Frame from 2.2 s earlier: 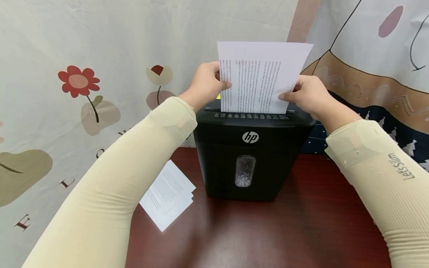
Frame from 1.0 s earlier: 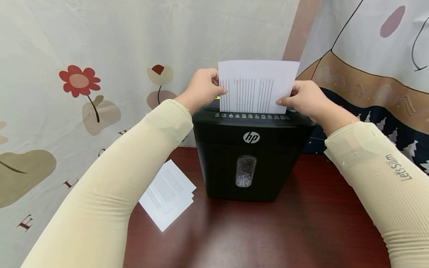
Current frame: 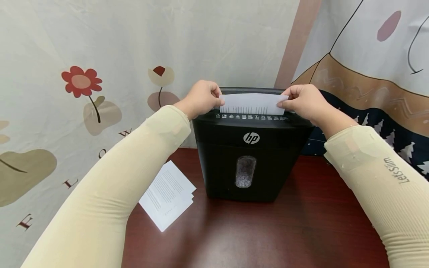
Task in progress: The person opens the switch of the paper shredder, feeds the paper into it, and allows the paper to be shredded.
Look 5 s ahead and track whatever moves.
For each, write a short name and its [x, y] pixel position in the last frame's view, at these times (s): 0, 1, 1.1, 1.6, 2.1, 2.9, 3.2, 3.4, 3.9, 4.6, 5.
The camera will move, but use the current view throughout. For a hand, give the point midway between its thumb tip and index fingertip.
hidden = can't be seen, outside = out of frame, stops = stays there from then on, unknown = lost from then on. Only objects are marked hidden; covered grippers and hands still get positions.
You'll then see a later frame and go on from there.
left hand: [216, 102] [212, 106] [210, 105] [200, 103] [185, 107] [160, 130] [152, 143] [149, 150] [142, 165] [143, 184] [143, 189]
right hand: [273, 103] [273, 109] [273, 110] [270, 110] [276, 115] [274, 142] [270, 154] [268, 160] [260, 171] [254, 179] [250, 182]

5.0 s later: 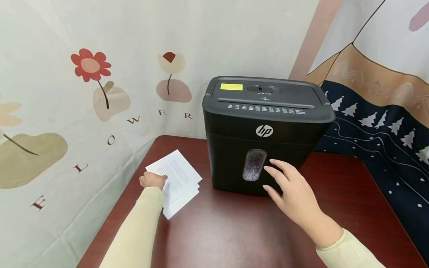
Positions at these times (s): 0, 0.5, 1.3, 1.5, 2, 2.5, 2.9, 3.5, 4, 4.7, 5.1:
printed white paper sheet: [175, 176] [175, 175] [176, 173] [176, 173] [176, 171] [177, 172] [179, 173] [178, 171] [175, 165] [165, 155] [160, 155]
left hand: [150, 177] [156, 183] [154, 186] [156, 186] [155, 185] [152, 185] [156, 187] [159, 181] [157, 177] [146, 171] [142, 170]
right hand: [260, 177] [259, 179] [258, 179] [258, 179] [259, 179] [260, 181] [262, 181] [266, 183] [268, 183] [268, 181] [265, 176]

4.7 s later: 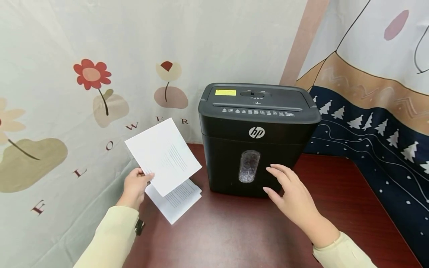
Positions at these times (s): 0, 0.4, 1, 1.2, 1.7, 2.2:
printed white paper sheet: [164, 156] [160, 153] [167, 150] [174, 148] [205, 142] [233, 141]
left hand: [145, 174] [140, 173] [145, 168] [153, 165] [178, 157] [201, 154]
right hand: [261, 180] [259, 175] [255, 167] [255, 162] [256, 149] [259, 138]

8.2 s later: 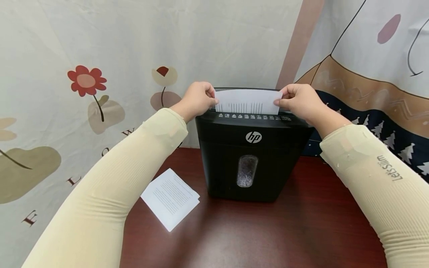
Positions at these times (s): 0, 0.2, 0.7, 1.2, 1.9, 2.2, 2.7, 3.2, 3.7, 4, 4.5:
left hand: [210, 101] [210, 102] [209, 105] [204, 102] [172, 108] [159, 121] [149, 141] [138, 161] [130, 182] [130, 191] [135, 195]
right hand: [270, 102] [270, 102] [269, 107] [271, 107] [284, 113] [289, 118] [293, 123] [297, 128] stops

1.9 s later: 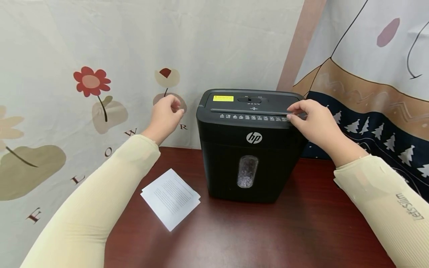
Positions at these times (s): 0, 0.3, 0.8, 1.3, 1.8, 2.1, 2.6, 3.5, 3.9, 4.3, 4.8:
left hand: [174, 108] [162, 121] [151, 141] [141, 160] [133, 182] [132, 190] [137, 195] [140, 196] stops
right hand: [284, 114] [289, 119] [293, 124] [297, 129] stops

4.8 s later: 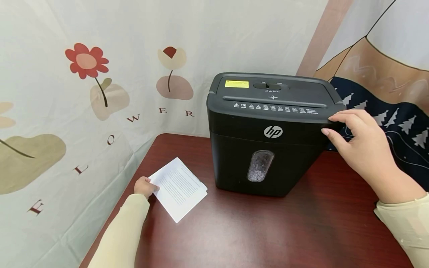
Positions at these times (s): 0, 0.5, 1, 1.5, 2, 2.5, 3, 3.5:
printed white paper sheet: [178, 188] [177, 187] [177, 186] [178, 183] [179, 180] [181, 179] [195, 175] [209, 164]
left hand: [147, 188] [149, 185] [150, 181] [150, 178] [149, 174] [147, 172] [160, 166] [174, 155]

